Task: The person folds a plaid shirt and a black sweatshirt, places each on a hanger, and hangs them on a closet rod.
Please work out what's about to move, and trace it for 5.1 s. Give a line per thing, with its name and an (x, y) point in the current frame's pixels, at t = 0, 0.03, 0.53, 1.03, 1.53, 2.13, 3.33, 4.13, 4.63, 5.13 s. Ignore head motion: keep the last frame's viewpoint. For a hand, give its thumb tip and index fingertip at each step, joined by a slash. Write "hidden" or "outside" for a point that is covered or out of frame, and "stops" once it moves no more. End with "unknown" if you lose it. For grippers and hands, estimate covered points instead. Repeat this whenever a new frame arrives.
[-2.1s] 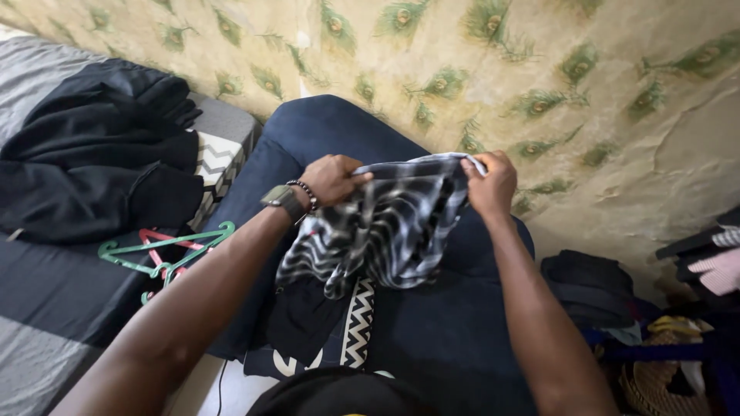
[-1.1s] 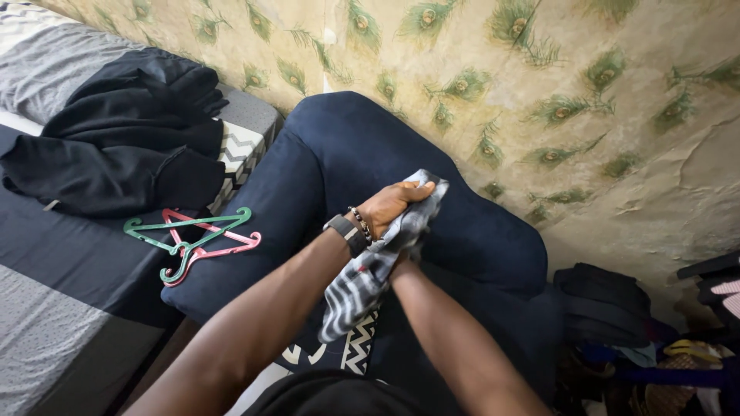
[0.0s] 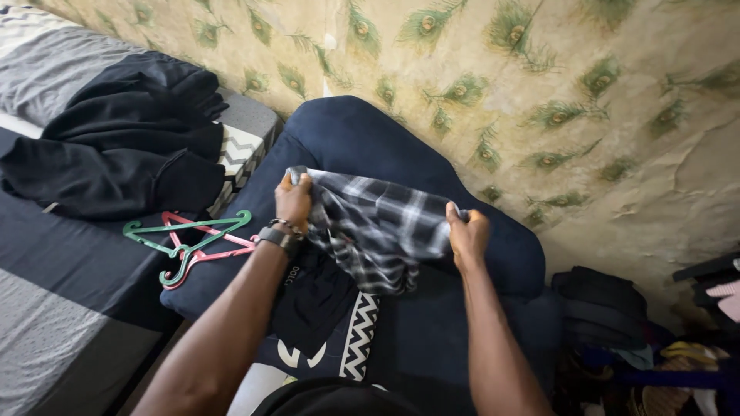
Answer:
black and white plaid shirt: (372, 225) (373, 226) (371, 264) (360, 272) (363, 276) (361, 239) (353, 262) (353, 270) (349, 278) (354, 278)
left hand: (310, 174)/(308, 173) (315, 176)/(309, 175) (396, 218)/(388, 223) (387, 229)/(383, 235) (371, 236)/(366, 240) (291, 203)/(282, 194) (365, 199)/(365, 207) (382, 197)/(386, 206) (377, 232)/(369, 225) (379, 232)/(370, 232)
right hand: (448, 206)/(453, 222) (449, 206)/(452, 227) (401, 226)/(391, 232) (384, 221)/(374, 218) (386, 248)/(387, 247) (533, 220)/(531, 215) (396, 237)/(393, 234) (373, 223)/(370, 216) (383, 211)/(377, 215) (390, 225)/(375, 223)

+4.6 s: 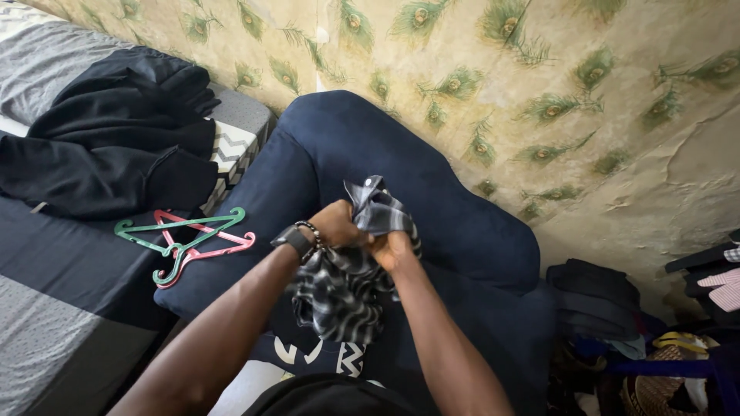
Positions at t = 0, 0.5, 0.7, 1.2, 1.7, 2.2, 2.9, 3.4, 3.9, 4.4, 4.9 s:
black and white plaid shirt: (345, 277) (349, 278) (352, 272) (351, 274) (352, 273) (355, 276) (351, 282) (350, 283) (346, 272) (349, 253) (354, 242)
left hand: (373, 232)/(365, 224) (375, 231)/(366, 231) (376, 217)/(379, 222) (365, 216)/(365, 224) (360, 214)/(363, 224) (366, 215)/(376, 224) (370, 238)/(376, 239) (371, 228)/(363, 238) (330, 219)/(326, 224) (336, 197)/(332, 200) (328, 163)/(332, 175)
right hand: (380, 209)/(373, 214) (387, 224)/(372, 222) (389, 222)/(386, 212) (377, 242)/(370, 229) (377, 232)/(378, 234) (373, 231)/(368, 227) (372, 244)/(367, 234) (374, 243)/(365, 235) (434, 223)/(438, 211) (499, 187)/(497, 184) (401, 196)/(401, 193)

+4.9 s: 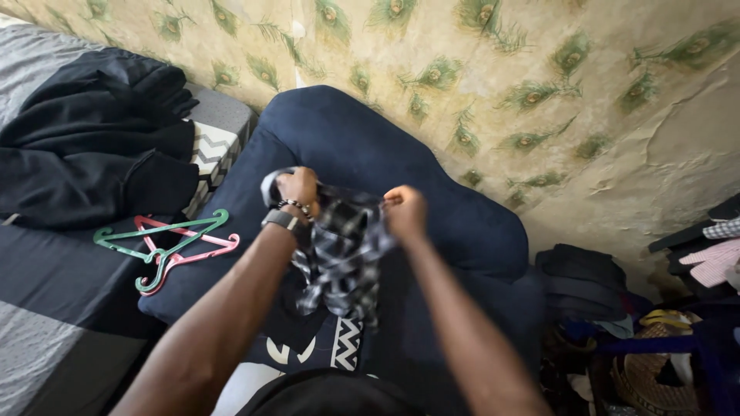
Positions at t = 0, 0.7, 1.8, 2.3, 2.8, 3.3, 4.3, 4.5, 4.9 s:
black and white plaid shirt: (341, 248) (342, 242) (350, 266) (295, 276) (280, 281) (253, 299) (237, 290) (247, 281) (326, 230)
green plastic hanger: (161, 245) (161, 245) (161, 245) (161, 245) (161, 245) (7, 241) (17, 214) outside (238, 115)
pink plastic hanger: (179, 246) (179, 246) (179, 246) (179, 246) (179, 246) (53, 257) (107, 260) (164, 240) (164, 240)
left hand: (311, 170)/(316, 182) (285, 185)/(270, 184) (331, 216)/(331, 217) (337, 232)/(333, 240) (223, 263)/(229, 265) (135, 276)/(117, 281) (95, 263)/(76, 260) (94, 234)/(66, 230) (314, 208)/(305, 191)
right hand: (386, 201)/(386, 198) (416, 205)/(403, 193) (387, 245)/(386, 246) (336, 259)/(346, 239) (262, 212)/(266, 209) (174, 250)/(178, 239) (173, 243)/(180, 235) (221, 209)/(226, 205) (367, 160)/(369, 159)

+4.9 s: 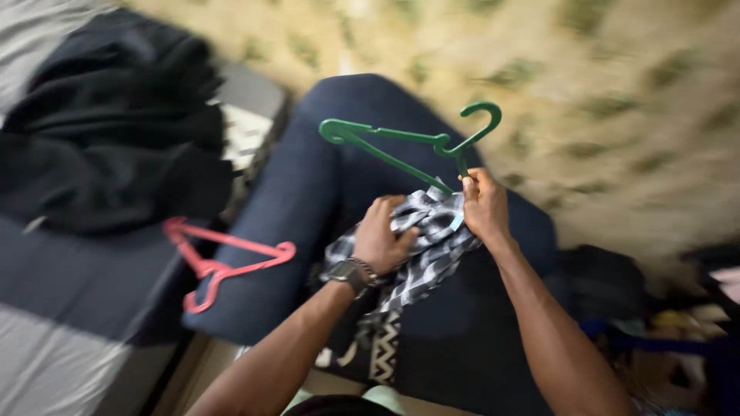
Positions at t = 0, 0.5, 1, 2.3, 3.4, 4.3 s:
black and white plaid shirt: (419, 248) (539, 289) (585, 309) (463, 236) (453, 269) (465, 237)
green plastic hanger: (416, 150) (658, 157) (619, 183) (597, 220) (533, 225) (562, 249)
left hand: (411, 226)/(399, 206) (618, 257)/(596, 239) (626, 260)/(603, 251) (501, 188)/(506, 147) (519, 241)/(525, 220) (513, 196)/(539, 163)
right hand: (466, 177)/(465, 175) (662, 210)/(648, 210) (684, 194)/(688, 189) (659, 237)/(666, 231) (558, 216)/(544, 219) (563, 239)/(556, 228)

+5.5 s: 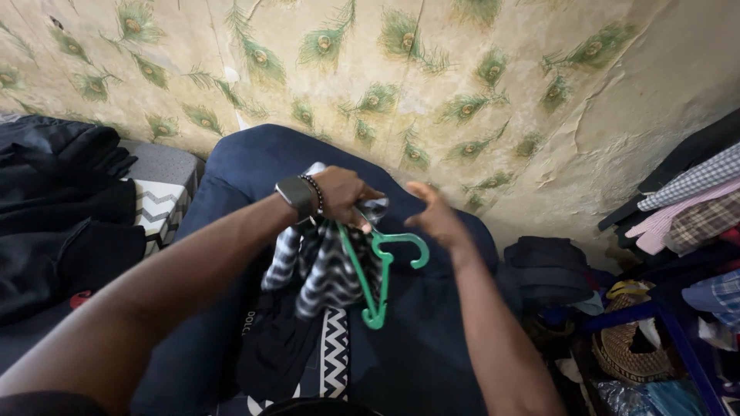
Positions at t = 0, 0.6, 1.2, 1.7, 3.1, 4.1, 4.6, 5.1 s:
black and white plaid shirt: (326, 254) (335, 236) (332, 239) (375, 238) (413, 245) (406, 263) (378, 254) (400, 260)
green plastic hanger: (372, 254) (356, 186) (351, 161) (384, 178) (466, 189) (450, 203) (414, 203) (410, 200)
left hand: (363, 231)/(380, 194) (332, 168)/(311, 156) (333, 157)/(310, 158) (368, 184)/(357, 179) (383, 222)/(363, 193) (343, 209)/(332, 215) (340, 191)/(334, 193) (387, 209)/(382, 189)
right hand: (409, 218)/(408, 184) (396, 165)/(405, 165) (385, 178)/(387, 170) (396, 149)/(398, 155) (499, 141)/(491, 154) (474, 179)/(472, 184) (433, 182)/(432, 186) (414, 172)/(416, 178)

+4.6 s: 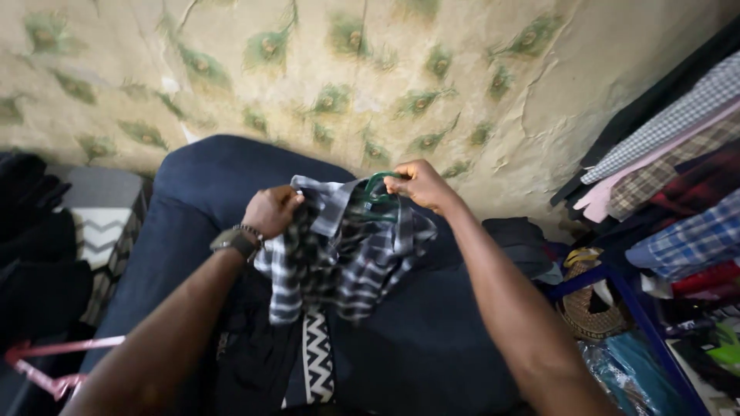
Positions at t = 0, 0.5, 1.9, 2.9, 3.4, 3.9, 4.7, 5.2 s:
black and white plaid shirt: (347, 254) (369, 255) (372, 251) (602, 324) outside outside outside outside
green plastic hanger: (375, 199) (370, 195) (404, 180) outside outside outside outside outside
left hand: (300, 197)/(295, 201) (350, 208)/(343, 190) (382, 180)/(376, 164) (704, 258)/(689, 240) outside outside outside outside
right hand: (390, 176)/(390, 181) (370, 168)/(372, 173) (444, 219)/(446, 211) (726, 218)/(734, 215) outside outside outside outside

